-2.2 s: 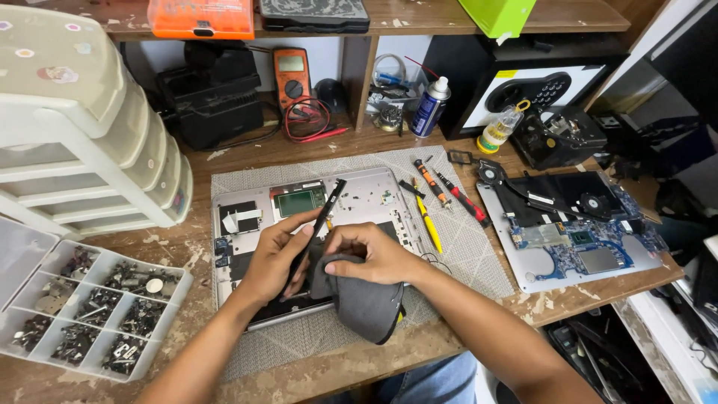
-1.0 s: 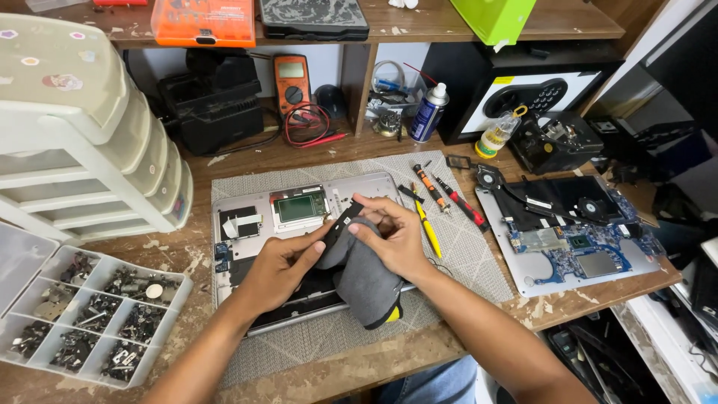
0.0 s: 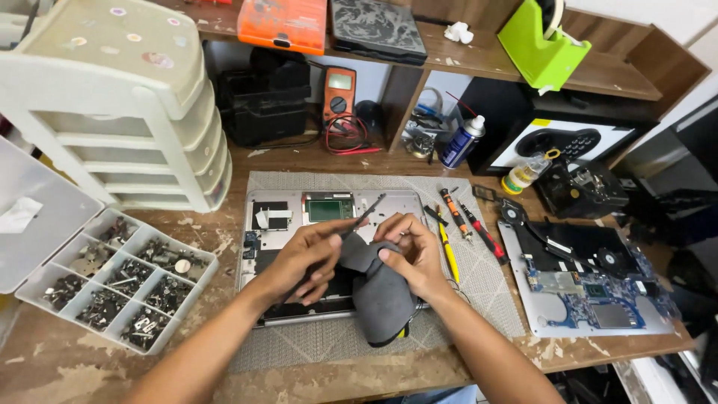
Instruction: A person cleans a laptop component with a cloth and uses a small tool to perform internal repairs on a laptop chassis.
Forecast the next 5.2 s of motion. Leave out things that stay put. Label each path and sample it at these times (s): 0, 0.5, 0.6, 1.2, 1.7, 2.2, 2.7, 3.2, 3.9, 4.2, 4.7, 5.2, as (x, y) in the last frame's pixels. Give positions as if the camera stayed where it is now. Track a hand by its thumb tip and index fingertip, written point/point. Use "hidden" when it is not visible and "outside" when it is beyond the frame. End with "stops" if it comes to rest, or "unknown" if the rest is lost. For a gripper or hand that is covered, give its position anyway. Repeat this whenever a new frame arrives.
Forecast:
long black plastic strip: (333, 242) (335, 248) (335, 251) (351, 245) (357, 248) (352, 254) (354, 253) (359, 254) (358, 255) (356, 257) (357, 262) (354, 264)
gray and yellow cloth: (379, 294) (377, 294) (378, 295) (379, 299) (382, 294) (383, 295) (387, 294) (389, 289) (394, 284) (395, 284) (396, 284) (390, 291)
left hand: (336, 237)/(362, 223) (341, 240)/(368, 228) (341, 235)/(371, 229) (350, 241)/(369, 221) (357, 251)/(376, 233) (354, 254)/(375, 240) (364, 264)/(379, 237) (364, 263)/(380, 238) (361, 265)/(377, 240) (362, 264)/(380, 241) (363, 267)/(381, 244) (362, 263)/(378, 235)
right hand: (380, 251)/(392, 240) (369, 249)/(375, 243) (367, 250)/(374, 243) (371, 256)/(376, 247) (381, 243)/(387, 237) (378, 243)/(386, 238) (381, 242)/(389, 240) (389, 234)/(396, 224) (392, 229)/(394, 220) (394, 226)/(398, 226) (399, 224)/(402, 234) (380, 240)/(398, 218)

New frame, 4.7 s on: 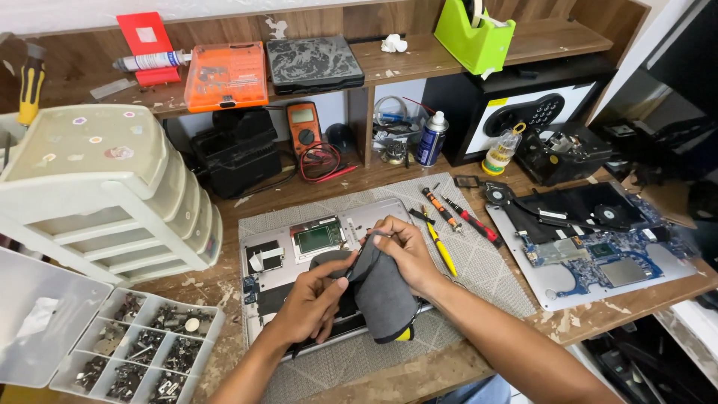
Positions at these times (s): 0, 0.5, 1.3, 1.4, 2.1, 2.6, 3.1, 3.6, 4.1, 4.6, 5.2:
left hand: (346, 286)/(360, 260) (345, 283)/(357, 252) (345, 281)/(355, 252) (345, 280)/(356, 250) (349, 285)/(363, 259) (356, 290)/(370, 266) (348, 282)/(358, 251) stops
right hand: (373, 237)/(377, 245) (359, 256)/(371, 231) (355, 264)/(368, 233) (355, 263)/(367, 233) (375, 236)/(382, 241) (381, 232)/(386, 242) (379, 244)/(373, 232) (360, 252)/(364, 235) (354, 260)/(364, 233) (353, 259)/(360, 228) (358, 256)/(362, 226)

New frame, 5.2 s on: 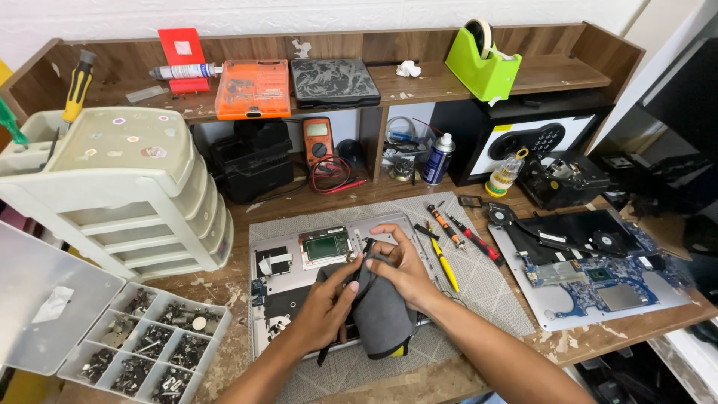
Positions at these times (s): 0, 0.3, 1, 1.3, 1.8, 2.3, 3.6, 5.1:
long black plastic strip: (349, 295) (349, 297) (347, 291) (346, 292) (347, 283) (334, 282) (343, 289) (311, 259)
gray and yellow cloth: (379, 311) (379, 309) (376, 312) (376, 305) (384, 286) (370, 314) (373, 320) (367, 341)
left hand: (355, 285)/(362, 256) (355, 286)/(363, 257) (346, 280)/(361, 262) (346, 281)/(360, 263) (337, 282)/(354, 259) (323, 268)/(340, 245) (339, 278)/(357, 254) (295, 253)/(309, 236)
right hand: (365, 264)/(370, 236) (368, 258)/(377, 234) (361, 267)/(370, 233) (367, 255)/(376, 227) (389, 232)/(400, 219) (354, 273)/(354, 267) (352, 274)/(358, 266) (329, 327)/(338, 310)

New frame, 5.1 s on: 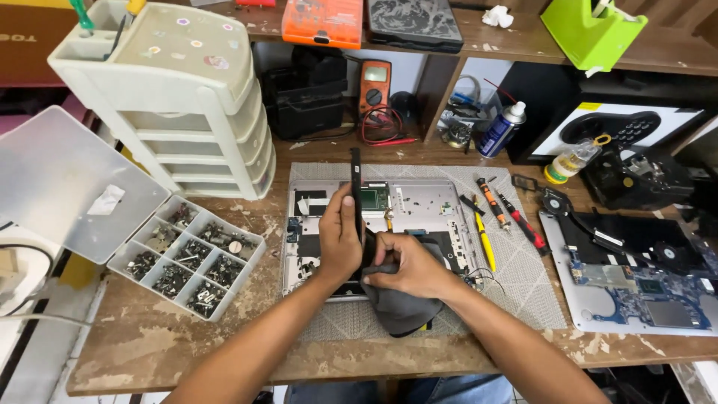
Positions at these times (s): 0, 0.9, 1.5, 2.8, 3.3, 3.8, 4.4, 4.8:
long black plastic strip: (358, 209) (337, 208) (375, 227) (393, 255) (392, 254) (393, 257) stops
gray and yellow cloth: (401, 301) (509, 252) (476, 279) (448, 279) stops
left hand: (344, 199)/(360, 185) (350, 203)/(356, 171) (389, 229)/(392, 206) (398, 244)/(410, 218) (398, 237)/(414, 217) (399, 259)/(405, 225) (394, 265)/(407, 228) (391, 265)/(404, 232)
right hand: (365, 280)/(376, 265) (556, 178)/(545, 170) (456, 214)/(456, 193) (423, 219)/(427, 209) (415, 225)/(417, 219) (414, 227)/(415, 220) (422, 220)/(425, 215) (418, 219)/(422, 216)

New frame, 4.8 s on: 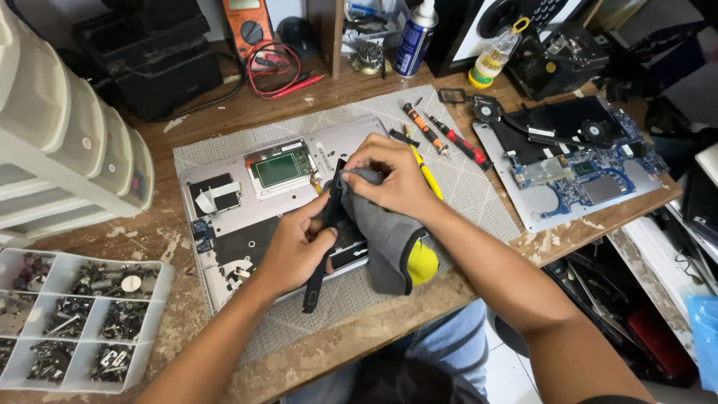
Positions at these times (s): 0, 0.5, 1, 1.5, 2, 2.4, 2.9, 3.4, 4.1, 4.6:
long black plastic strip: (326, 232) (325, 233) (323, 235) (322, 236) (323, 231) (326, 234) (325, 243) (324, 246) (314, 221) (321, 217)
gray and yellow cloth: (393, 239) (391, 236) (395, 245) (389, 241) (398, 243) (400, 241) (402, 240) (405, 245) (393, 250) (380, 256)
left hand: (330, 238)/(334, 194) (328, 236)/(334, 196) (331, 239)/(338, 195) (326, 242)/(339, 195) (331, 225)/(351, 212) (336, 230)/(356, 213) (333, 237)/(360, 226) (334, 237)/(361, 233) (310, 209)/(336, 194) (329, 211)/(339, 185)
right hand: (345, 176)/(347, 172) (351, 168)/(354, 163) (342, 193)/(342, 189) (349, 176)/(349, 173) (368, 174)/(370, 168) (378, 170)/(379, 166) (380, 165)/(382, 160) (370, 183)/(385, 168) (357, 201)/(363, 183) (331, 202)/(337, 197)

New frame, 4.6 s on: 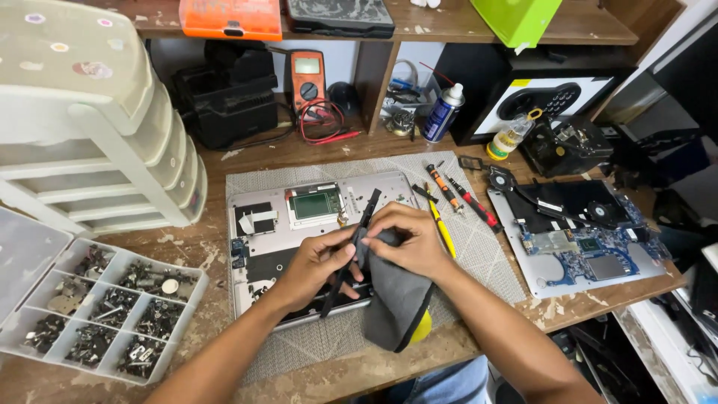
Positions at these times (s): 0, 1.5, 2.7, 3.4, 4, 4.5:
long black plastic strip: (349, 251) (308, 215) (350, 246) (350, 246) (313, 216) (311, 217)
gray and yellow cloth: (397, 294) (395, 311) (392, 306) (392, 310) (390, 315) (388, 319)
left hand: (358, 247)/(368, 227) (301, 207)/(308, 191) (349, 242)/(354, 236) (351, 246)/(354, 241) (308, 206)/(315, 198) (305, 204)/(314, 193)
right hand: (360, 239)/(367, 236) (350, 272)/(350, 268) (359, 249)/(365, 242) (359, 247)/(368, 241) (344, 280)/(348, 271) (343, 283)/(339, 272)

